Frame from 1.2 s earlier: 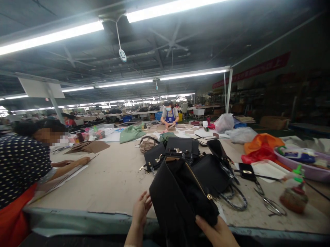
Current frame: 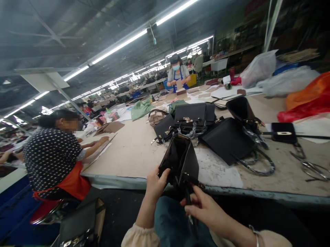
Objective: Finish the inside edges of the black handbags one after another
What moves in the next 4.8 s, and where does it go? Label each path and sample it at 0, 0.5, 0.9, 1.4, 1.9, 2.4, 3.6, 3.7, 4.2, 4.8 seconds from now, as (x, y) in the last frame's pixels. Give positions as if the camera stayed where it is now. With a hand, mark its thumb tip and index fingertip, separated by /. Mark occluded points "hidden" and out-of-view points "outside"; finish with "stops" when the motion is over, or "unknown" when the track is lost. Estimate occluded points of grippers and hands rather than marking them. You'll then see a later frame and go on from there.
black handbag with gold zipper: (180, 165) (185, 159) (183, 160) (182, 162) (184, 162) (184, 162) (186, 161) stops
left hand: (167, 169)/(166, 164) (173, 160)/(176, 157) (176, 154)/(178, 151) (175, 153)/(177, 149) (174, 152)/(177, 148) (175, 151)/(177, 147) (175, 149)/(177, 146) stops
right hand: (188, 209)/(183, 184) (188, 161)/(181, 157) (176, 150)/(170, 148) (175, 149)/(178, 151) (177, 149)/(173, 147) (176, 147)/(178, 150) (177, 147)/(182, 149) (179, 149)/(182, 148) (183, 143)/(187, 144) (183, 142)/(188, 144)

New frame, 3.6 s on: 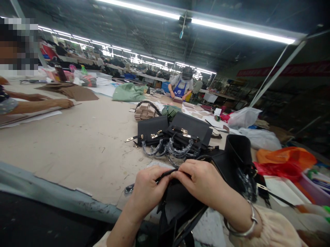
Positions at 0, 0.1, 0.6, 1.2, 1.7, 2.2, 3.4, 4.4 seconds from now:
black handbag with gold zipper: (185, 206) (185, 206) (188, 204) (187, 205) (193, 205) (194, 205) (185, 218) (186, 208)
left hand: (171, 175)/(175, 171) (170, 174)/(174, 172) (170, 174)/(173, 173) (171, 174)/(172, 174) (171, 172)/(172, 176) (172, 172)/(172, 177) (164, 176)/(168, 173) (164, 173)/(166, 174)
right hand: (176, 173)/(180, 178) (178, 178)/(180, 177) (185, 169)/(188, 172) (185, 167)/(190, 172) (190, 171)/(193, 175) (194, 166)/(197, 171) (176, 173)/(183, 179) (195, 169)/(198, 176)

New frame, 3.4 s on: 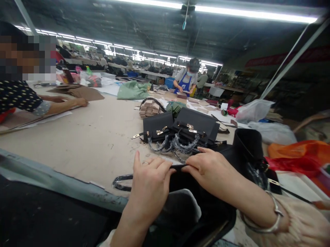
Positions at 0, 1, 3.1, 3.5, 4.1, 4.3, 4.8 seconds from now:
black handbag with gold zipper: (193, 209) (194, 200) (189, 201) (192, 201) (198, 229) (198, 226) (201, 225)
left hand: (172, 169)/(175, 167) (172, 166)/(173, 167) (196, 176)/(186, 168) (180, 184)/(174, 184) (181, 179)/(168, 185) (174, 180)/(161, 185) (209, 171)/(198, 175)
right hand: (184, 167)/(190, 172) (202, 163)/(205, 170) unknown

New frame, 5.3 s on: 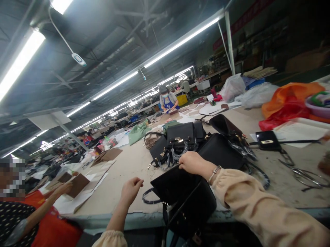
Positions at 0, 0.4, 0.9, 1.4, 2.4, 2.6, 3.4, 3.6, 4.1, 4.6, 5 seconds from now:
black handbag with gold zipper: (186, 200) (185, 201) (184, 201) (184, 201) (185, 190) (179, 195) (180, 208) (181, 213) (176, 190) (182, 192) (184, 192)
left hand: (144, 180)/(144, 185) (165, 173)/(167, 172) (150, 169)/(154, 173) (156, 175)/(158, 174) (178, 163)/(177, 165) (172, 168)/(171, 171) (175, 172)/(174, 167) (170, 179)/(168, 159) (164, 172)/(165, 161) (159, 187)/(155, 173) (171, 184)/(175, 173)
right hand: (180, 166)/(182, 167) (180, 166)/(182, 166) (180, 165)/(182, 166) (180, 166)/(182, 167) (178, 239)/(168, 211) (182, 235)/(171, 206) (191, 239)/(191, 195) (203, 246)/(193, 194) unknown

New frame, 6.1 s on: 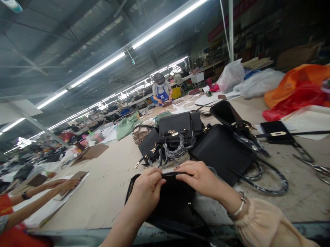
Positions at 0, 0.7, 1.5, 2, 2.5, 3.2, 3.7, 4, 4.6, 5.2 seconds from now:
black handbag with gold zipper: (170, 204) (175, 208) (182, 207) (183, 208) (182, 207) (181, 206) (180, 208) (180, 209) (176, 208) (176, 206)
left hand: (163, 178)/(163, 186) (174, 179)/(172, 185) (177, 176)/(178, 183) (177, 175)/(178, 182) (178, 176)/(178, 183) (168, 175)/(167, 180) (168, 175)/(168, 181) (169, 175)/(167, 180) (163, 175)/(162, 182) (163, 174)/(160, 182)
right hand: (177, 177)/(173, 175) (190, 177)/(186, 181) (187, 179)/(184, 179) (188, 182)/(185, 178) (190, 176)/(188, 176) (189, 174)/(191, 179) (188, 181)/(187, 175) (184, 175)/(182, 177) (183, 173)/(184, 177) (184, 173)/(183, 174)

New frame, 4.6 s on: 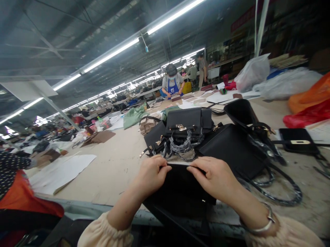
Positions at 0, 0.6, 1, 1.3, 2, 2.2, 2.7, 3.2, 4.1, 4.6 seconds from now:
black handbag with gold zipper: (179, 199) (180, 197) (180, 201) (181, 207) (187, 207) (189, 207) (186, 208) (180, 209) stops
left hand: (169, 166)/(167, 172) (169, 165)/(166, 172) (171, 168)/(168, 175) (176, 171)/(174, 180) (176, 172)/(174, 181) (176, 172)/(174, 180) (176, 171)/(173, 178) (176, 179)/(175, 181) (166, 171)/(164, 176) (165, 169)/(163, 175)
right hand: (190, 167)/(190, 171) (191, 167)/(190, 168) (186, 169)/(186, 174) (185, 172)/(185, 179) (197, 176)/(202, 183) (202, 178)/(205, 184) (196, 178)/(190, 168) (186, 175)/(185, 179) (186, 170)/(187, 174) (186, 170)/(187, 175)

